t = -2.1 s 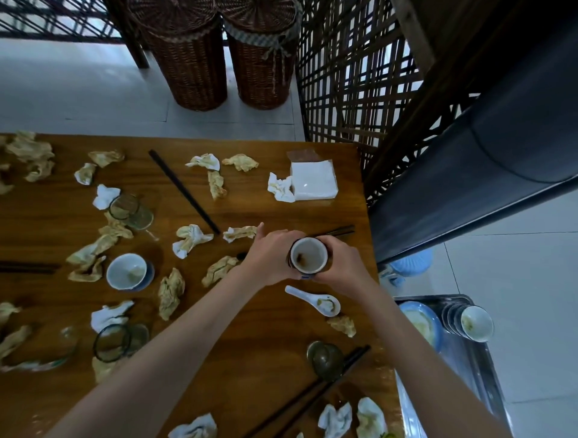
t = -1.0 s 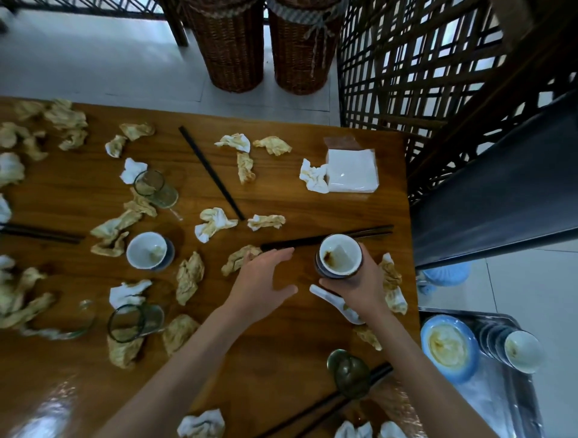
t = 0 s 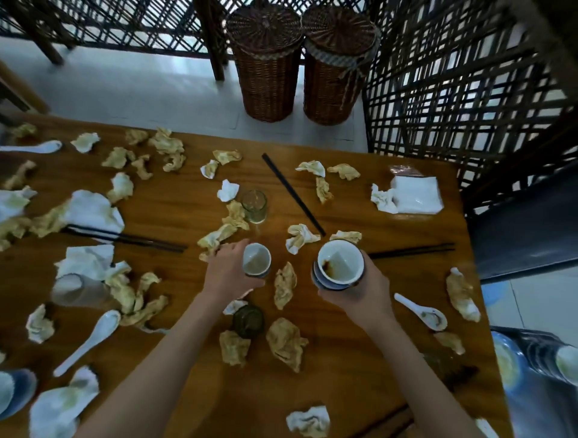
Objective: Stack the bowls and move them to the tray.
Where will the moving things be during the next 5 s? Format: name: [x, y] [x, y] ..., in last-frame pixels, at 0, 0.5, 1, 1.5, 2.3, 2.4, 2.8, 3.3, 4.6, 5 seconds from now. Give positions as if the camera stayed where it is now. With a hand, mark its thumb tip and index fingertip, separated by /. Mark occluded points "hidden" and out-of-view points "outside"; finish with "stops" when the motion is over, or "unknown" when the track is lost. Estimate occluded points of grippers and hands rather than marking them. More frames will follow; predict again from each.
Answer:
stack of small blue-and-white bowls: [339, 265] [279, 284] [140, 352] outside outside outside outside outside outside outside
small blue-and-white bowl: [256, 260] [229, 262] [98, 312] outside outside outside outside outside outside outside
small blue-and-white bowl: [12, 393] [12, 393] [12, 393] [12, 393] outside outside [6, 397] outside outside outside
left hand: [266, 280]/[247, 238] [245, 283]/[227, 241] [128, 331]/[103, 281] outside outside outside [10, 419]/[0, 367] outside outside outside
right hand: [317, 292]/[336, 254] [270, 301]/[292, 266] [173, 356]/[185, 311] [48, 381]/[61, 338] outside outside outside outside outside outside

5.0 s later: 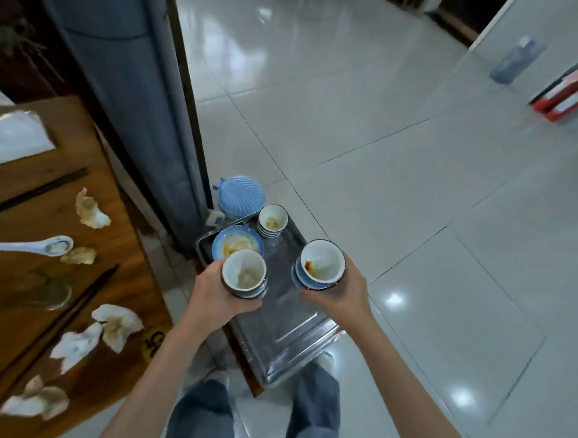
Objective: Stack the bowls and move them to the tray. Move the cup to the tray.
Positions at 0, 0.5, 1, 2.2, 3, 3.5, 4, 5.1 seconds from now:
stack of small blue-and-white bowls: [320, 265] [317, 242] [299, 240] stops
small blue-and-white bowl: [245, 271] [274, 257] [275, 249] stops
small blue-and-white bowl: [248, 290] [277, 269] [278, 258] [276, 256] stops
left hand: [262, 305]/[244, 262] [290, 271]/[268, 254] [288, 259]/[266, 248] [283, 258]/[263, 241] [281, 262]/[256, 242] [292, 273]/[261, 245] [292, 342]/[242, 311] outside
right hand: [297, 287]/[317, 252] [310, 263]/[312, 238] [292, 254]/[296, 237] [289, 256]/[292, 229] [296, 257]/[299, 224] [311, 266]/[314, 223] [324, 338]/[315, 267] outside

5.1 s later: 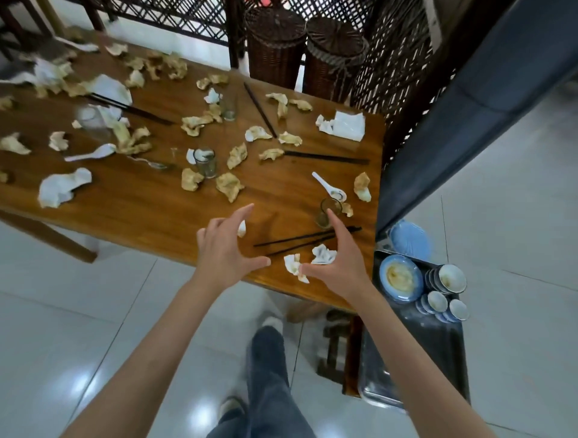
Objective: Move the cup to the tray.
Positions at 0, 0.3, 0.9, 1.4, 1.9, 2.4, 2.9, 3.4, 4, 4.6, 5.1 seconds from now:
small green-tinted glass: [329, 213] [329, 213] [327, 213] [273, 179] [249, 169] [274, 218] [374, 307] [459, 322] [418, 312] [401, 310] [400, 309]
small green-tinted glass: [206, 163] [206, 163] [206, 163] [210, 161] [204, 152] [225, 193] [307, 271] [413, 299] [397, 304] [387, 304] [387, 303]
left hand: [274, 257]/[252, 203] [286, 227]/[272, 185] [273, 195]/[265, 168] [219, 169]/[209, 145] [209, 160]/[205, 141] [234, 210]/[231, 184] [318, 292]/[315, 262] [424, 319]/[420, 289] [403, 315]/[396, 296] [388, 309]/[385, 294] [388, 311]/[385, 294]
right hand: [295, 264]/[326, 209] [309, 228]/[333, 187] [322, 216]/[325, 197] [266, 182]/[272, 163] [237, 172]/[247, 152] [259, 222]/[276, 199] [358, 311]/[378, 287] [454, 326]/[460, 303] [419, 316]/[420, 302] [395, 311]/[404, 303] [395, 314]/[402, 299]

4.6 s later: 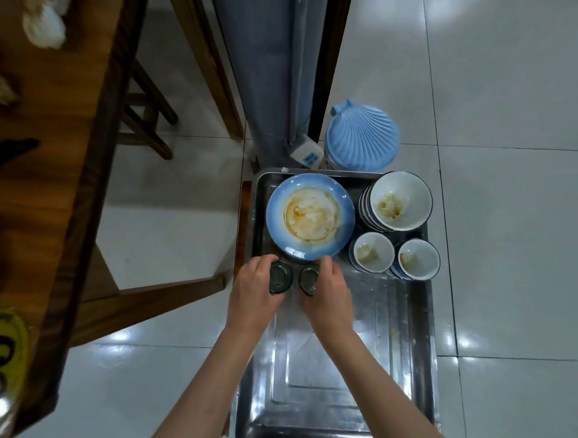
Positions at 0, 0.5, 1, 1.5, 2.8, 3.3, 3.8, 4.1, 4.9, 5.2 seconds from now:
left hand: [282, 286]/[276, 258] [283, 289]/[276, 258] [272, 330]/[257, 268] outside unknown
right hand: [298, 284]/[314, 267] [297, 290]/[312, 260] [314, 344]/[343, 280] outside unknown

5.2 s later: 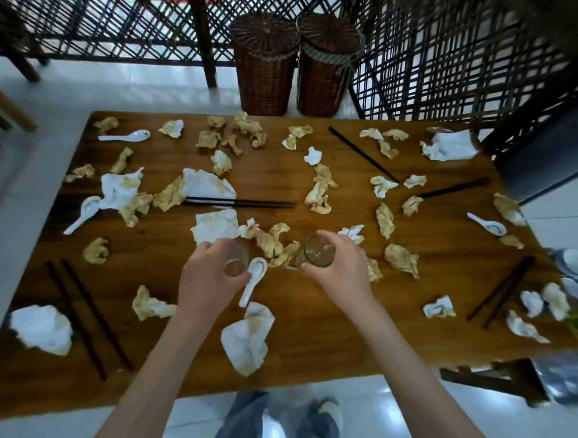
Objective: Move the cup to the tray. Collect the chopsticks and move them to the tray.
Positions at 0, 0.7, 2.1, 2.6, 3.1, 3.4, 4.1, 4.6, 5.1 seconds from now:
small green-tinted glass: [317, 252] [571, 431] outside outside outside outside outside hidden hidden
small clear glass: [234, 259] [487, 407] outside outside [569, 310] [569, 309] outside hidden hidden
left hand: [250, 270]/[239, 248] [497, 421]/[492, 393] outside outside/[573, 302] [571, 314]/[557, 304] [571, 317]/[556, 299] outside outside outside
right hand: [299, 264]/[316, 229] outside/[569, 396] outside outside outside outside outside outside outside

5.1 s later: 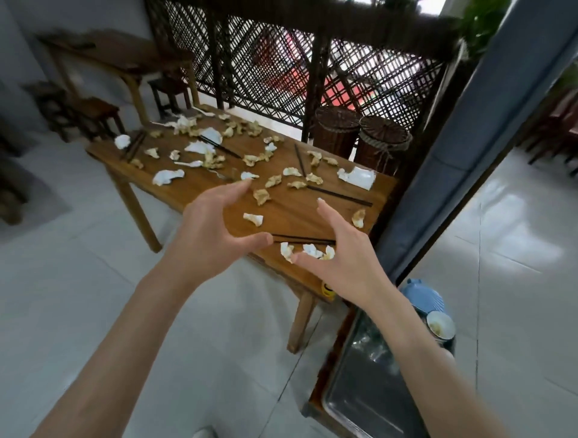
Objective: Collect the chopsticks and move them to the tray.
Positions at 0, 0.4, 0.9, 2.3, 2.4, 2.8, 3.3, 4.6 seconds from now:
pair of black chopsticks: [134, 146] [134, 146] [134, 146] [134, 146] [134, 146] [131, 147] [140, 148] [189, 120]
left hand: [275, 236]/[253, 172] [164, 172]/[153, 130] [155, 124]/[146, 99] [136, 125]/[146, 125] [137, 130]/[147, 132] [141, 139]/[149, 141] [142, 140]/[147, 141] [171, 133]/[170, 134]
right hand: [287, 253]/[317, 191] [204, 190]/[231, 146] [172, 140]/[192, 116] [146, 124]/[160, 118] [146, 125]/[161, 119] [146, 125]/[161, 120] [148, 129]/[163, 123] [202, 120]/[199, 119]

